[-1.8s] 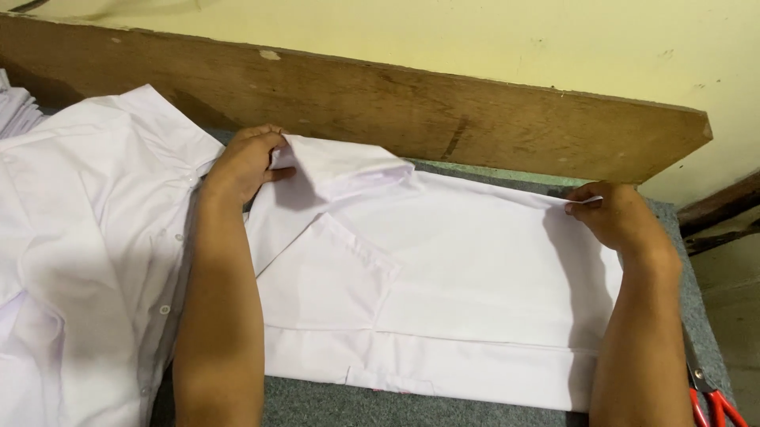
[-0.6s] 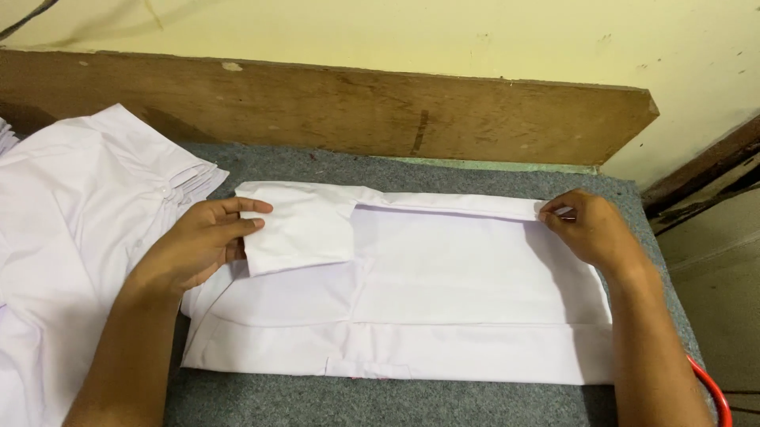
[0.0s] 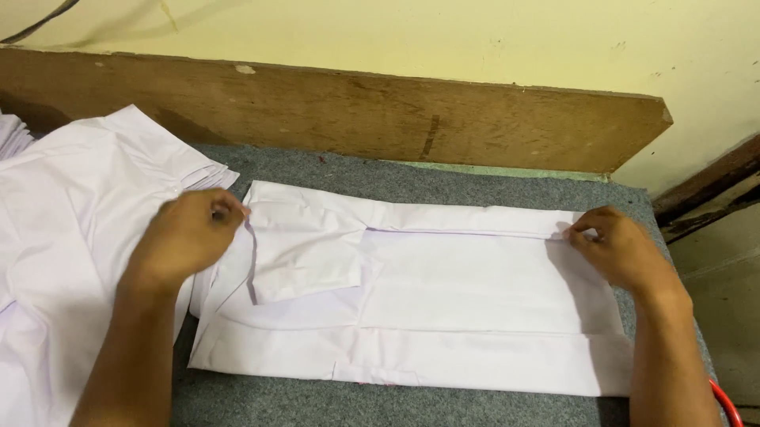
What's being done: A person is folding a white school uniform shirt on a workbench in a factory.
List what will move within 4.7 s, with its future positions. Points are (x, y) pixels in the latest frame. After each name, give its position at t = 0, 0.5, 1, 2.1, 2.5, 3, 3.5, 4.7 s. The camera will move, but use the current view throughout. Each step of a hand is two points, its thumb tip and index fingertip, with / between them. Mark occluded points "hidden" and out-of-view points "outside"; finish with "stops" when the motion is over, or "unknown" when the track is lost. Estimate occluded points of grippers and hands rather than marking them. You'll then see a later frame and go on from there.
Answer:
white short-sleeved uniform shirt: (416, 294) (411, 290) (408, 292) (401, 293) (398, 294) (404, 293) stops
left hand: (234, 218)/(250, 223) (295, 189)/(280, 189) (328, 304)/(330, 273) (278, 200)/(271, 181) (310, 291)/(325, 284) (326, 275)/(320, 273) (257, 199)/(235, 181) (302, 291)/(323, 285)
right hand: (574, 234)/(572, 237) (584, 213)/(576, 217) (530, 240)/(524, 222) (581, 226)/(567, 213) (579, 220)/(566, 210) (585, 223)/(566, 210) (561, 249)/(553, 241) (587, 249)/(567, 249)

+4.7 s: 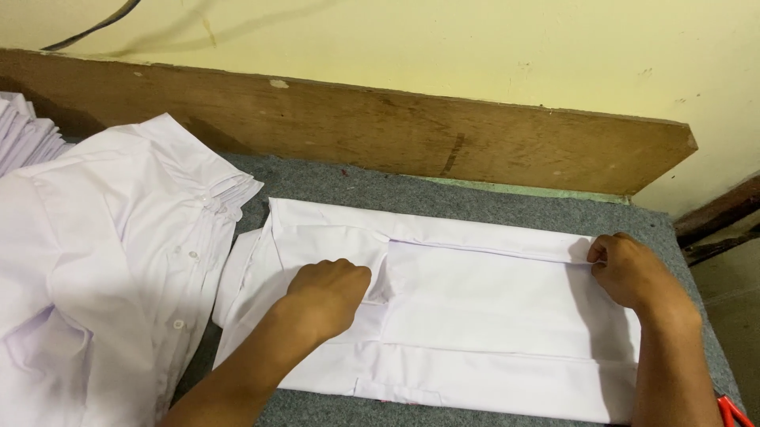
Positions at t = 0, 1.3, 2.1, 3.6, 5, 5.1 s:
left hand: (327, 303)/(347, 297) (405, 278)/(390, 214) (382, 253)/(375, 198) (274, 202)/(285, 196) (323, 320)/(347, 316) (346, 331)/(343, 315)
right hand: (612, 270)/(591, 268) (525, 244)/(550, 211) (560, 250)/(572, 225) (559, 250)/(570, 225) (414, 220)/(404, 205) (384, 212)/(373, 202)

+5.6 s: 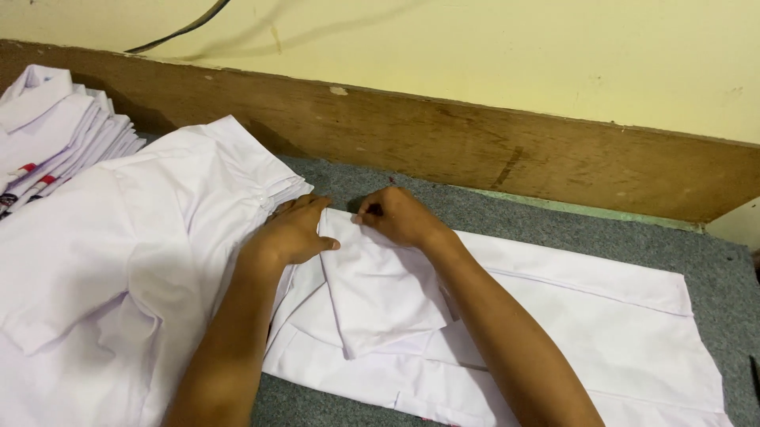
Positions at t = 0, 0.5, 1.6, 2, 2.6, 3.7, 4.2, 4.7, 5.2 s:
white short-sleeved uniform shirt: (457, 332) (465, 336) (487, 331) (474, 330) (473, 327) (482, 335) (475, 329) (481, 330) (479, 304)
left hand: (333, 242)/(324, 202) (352, 244)/(347, 203) (385, 316)/(380, 225) (439, 296)/(430, 227) (457, 316)/(443, 255) (294, 243)/(296, 215) (311, 253)/(309, 229) (306, 243)/(302, 229) (328, 195)/(338, 172)
right hand: (362, 219)/(359, 219) (370, 228)/(356, 205) (601, 269)/(611, 249) (594, 274)/(612, 249) (634, 286)/(654, 264) (658, 284)/(654, 265) (666, 285)/(674, 271) (690, 274)/(706, 264) (695, 282)/(691, 287)

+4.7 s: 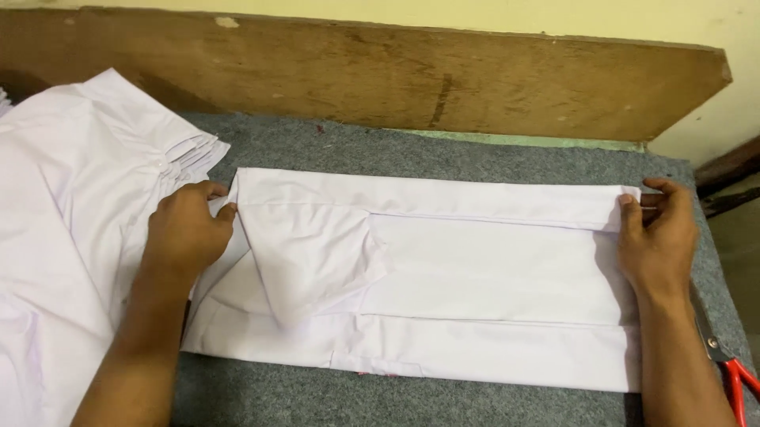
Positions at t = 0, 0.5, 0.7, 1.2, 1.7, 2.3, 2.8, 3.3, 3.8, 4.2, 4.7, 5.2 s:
white short-sleeved uniform shirt: (422, 278) (419, 252) (409, 249) (390, 245) (408, 250) (354, 232) (302, 224) (298, 226) (292, 218) (305, 223) (309, 225) (312, 226)
left hand: (228, 208)/(225, 194) (243, 151)/(254, 124) (396, 215)/(422, 189) (633, 407)/(652, 399) (659, 409)/(673, 379) (474, 323)/(467, 323) (191, 264)/(206, 252) (176, 264)/(177, 242) (310, 327)/(285, 270) (396, 335)/(375, 277) (382, 336)/(376, 297) (380, 326)/(369, 301)
right hand: (630, 197)/(646, 185) (634, 205)/(631, 210) (632, 206)/(628, 205) (628, 203)/(625, 206) (631, 186)/(629, 188) (515, 89)/(505, 113) (300, 93)/(303, 104) (279, 118)/(271, 122) (420, 119)/(418, 123) (423, 154)/(425, 162) (419, 152)/(420, 160) (421, 155)/(420, 157)

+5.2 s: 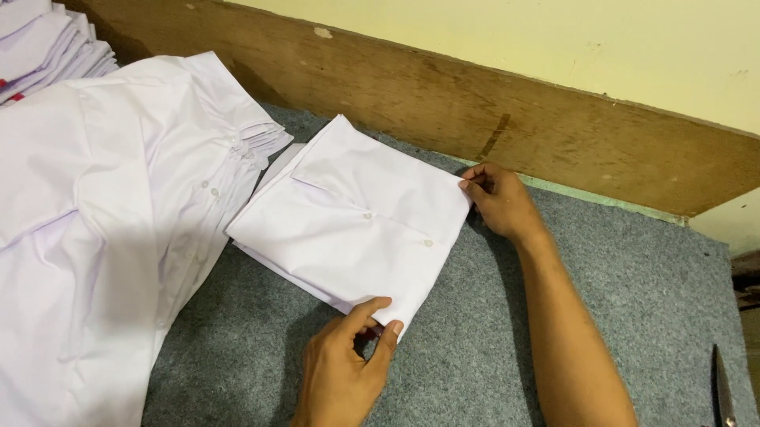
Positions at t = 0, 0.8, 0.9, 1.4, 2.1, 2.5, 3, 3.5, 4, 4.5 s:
white short-sleeved uniform shirt: (353, 223) (355, 230) (358, 229) (364, 233) (353, 239) (353, 235) (356, 238) (351, 226) (353, 226) (345, 218)
left hand: (397, 329)/(391, 304) (363, 319)/(367, 304) (310, 250)/(310, 240) (289, 192)/(286, 185) (278, 177)/(286, 180) (272, 180)/(280, 184) (278, 178)/(275, 171) (347, 222)/(338, 188) (378, 256)/(362, 185) (381, 350)/(393, 233)
right hand: (463, 182)/(462, 184) (466, 185)/(460, 184) (465, 184)/(462, 182) (373, 193)/(367, 183) (322, 215)/(327, 213) (317, 202)/(315, 199) (331, 196)/(327, 189) (375, 232)/(384, 200) (377, 228)/(392, 196) (399, 218)/(404, 185)

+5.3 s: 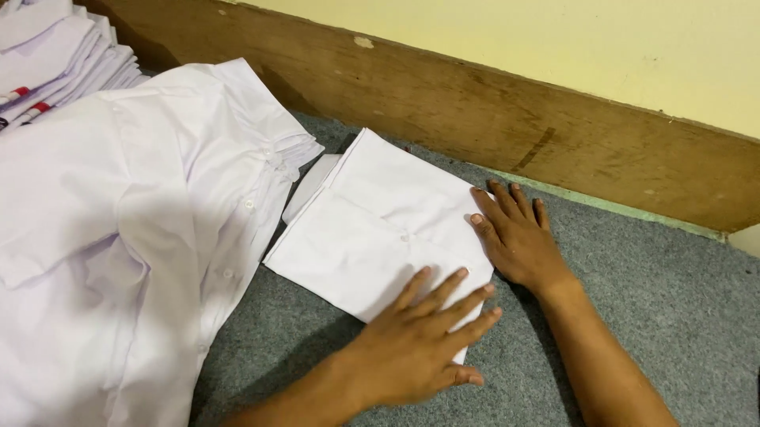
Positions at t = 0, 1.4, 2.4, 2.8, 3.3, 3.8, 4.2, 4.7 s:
white short-sleeved uniform shirt: (385, 237) (392, 245) (392, 245) (392, 253) stops
left hand: (473, 377)/(490, 307) (463, 372)/(472, 307) (413, 226)/(381, 185) (417, 230)/(385, 177) stops
right hand: (475, 219)/(474, 190) (438, 254)/(428, 211) (442, 225)/(432, 207) (432, 182)/(430, 177) (421, 181)/(418, 177) (427, 191)/(423, 161) (426, 193)/(422, 149) (424, 193)/(404, 175)

